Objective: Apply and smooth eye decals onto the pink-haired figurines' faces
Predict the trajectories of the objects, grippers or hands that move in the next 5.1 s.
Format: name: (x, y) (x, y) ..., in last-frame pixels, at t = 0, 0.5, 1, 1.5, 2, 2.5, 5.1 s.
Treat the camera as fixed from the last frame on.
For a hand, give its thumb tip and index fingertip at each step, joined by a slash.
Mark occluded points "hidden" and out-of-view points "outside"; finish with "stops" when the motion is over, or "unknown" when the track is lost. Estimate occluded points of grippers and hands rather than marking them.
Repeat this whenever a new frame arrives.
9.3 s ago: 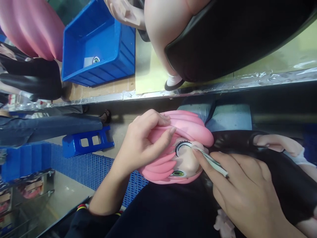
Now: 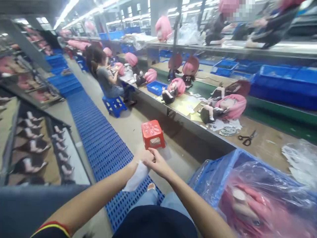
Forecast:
white wiping cloth: (137, 177) (161, 121) (183, 96) (183, 77) (179, 84) (162, 98) (215, 93)
left hand: (155, 157)/(152, 153) (167, 112)/(163, 113) (186, 87)/(184, 91) (185, 75)/(188, 72) (180, 81)/(180, 80) (165, 92)/(164, 92) (180, 81)/(183, 82)
right hand: (145, 156)/(147, 149) (186, 120)/(187, 125) (183, 90)/(182, 96) (186, 74)/(184, 78) (181, 83)/(179, 86) (165, 98)/(165, 100) (210, 94)/(214, 94)

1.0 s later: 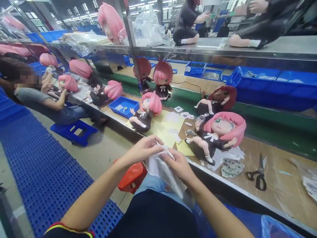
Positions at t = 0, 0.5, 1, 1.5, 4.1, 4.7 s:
white wiping cloth: (162, 169) (156, 115) (152, 121) (129, 144) (203, 113) (177, 124)
left hand: (165, 149)/(161, 149) (158, 111)/(162, 102) (152, 114)/(152, 112) (132, 134)/(132, 134) (155, 104)/(158, 105) (163, 121)/(162, 120)
right hand: (160, 154)/(160, 159) (160, 111)/(158, 111) (154, 118)/(153, 121) (134, 143)/(137, 142) (196, 114)/(201, 114) (185, 122)/(188, 119)

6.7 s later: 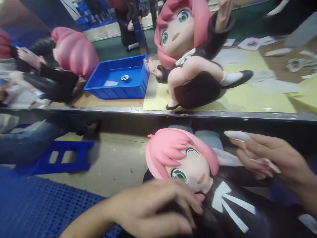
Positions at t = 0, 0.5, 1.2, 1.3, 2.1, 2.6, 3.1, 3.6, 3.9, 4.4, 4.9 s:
pink-haired figurine in a black dress with one unfinished eye: (218, 195) (222, 181) (221, 173) (221, 173) (225, 173) (224, 172) (223, 172) (222, 170) (220, 170) (212, 159) (213, 156)
white wiping cloth: (245, 145) (229, 157) (208, 172) (201, 165) (204, 161) (210, 168) (202, 165) (209, 175) (206, 174) (202, 163) (194, 158)
left hand: (195, 225)/(214, 210) (190, 138)/(194, 131) (190, 138)/(195, 131) (189, 139)/(195, 131) (185, 144)/(192, 134) (181, 152)/(192, 137) (176, 156)/(188, 140) (174, 160)/(185, 141) (169, 165)/(183, 145) (169, 166)/(171, 150) (169, 164)/(171, 147)

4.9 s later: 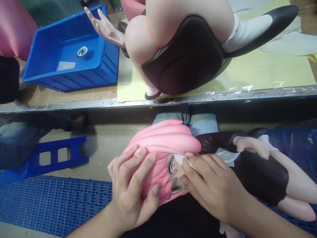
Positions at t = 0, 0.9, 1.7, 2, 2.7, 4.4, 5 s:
white wiping cloth: (183, 161) (304, 155) hidden hidden hidden outside outside

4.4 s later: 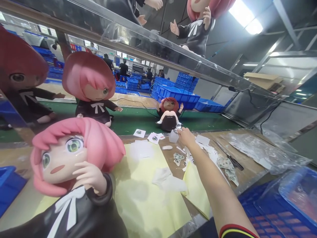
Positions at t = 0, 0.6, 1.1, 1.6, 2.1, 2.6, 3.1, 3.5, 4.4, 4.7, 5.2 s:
white wiping cloth: (179, 131) (179, 197) hidden hidden hidden hidden hidden hidden hidden hidden hidden

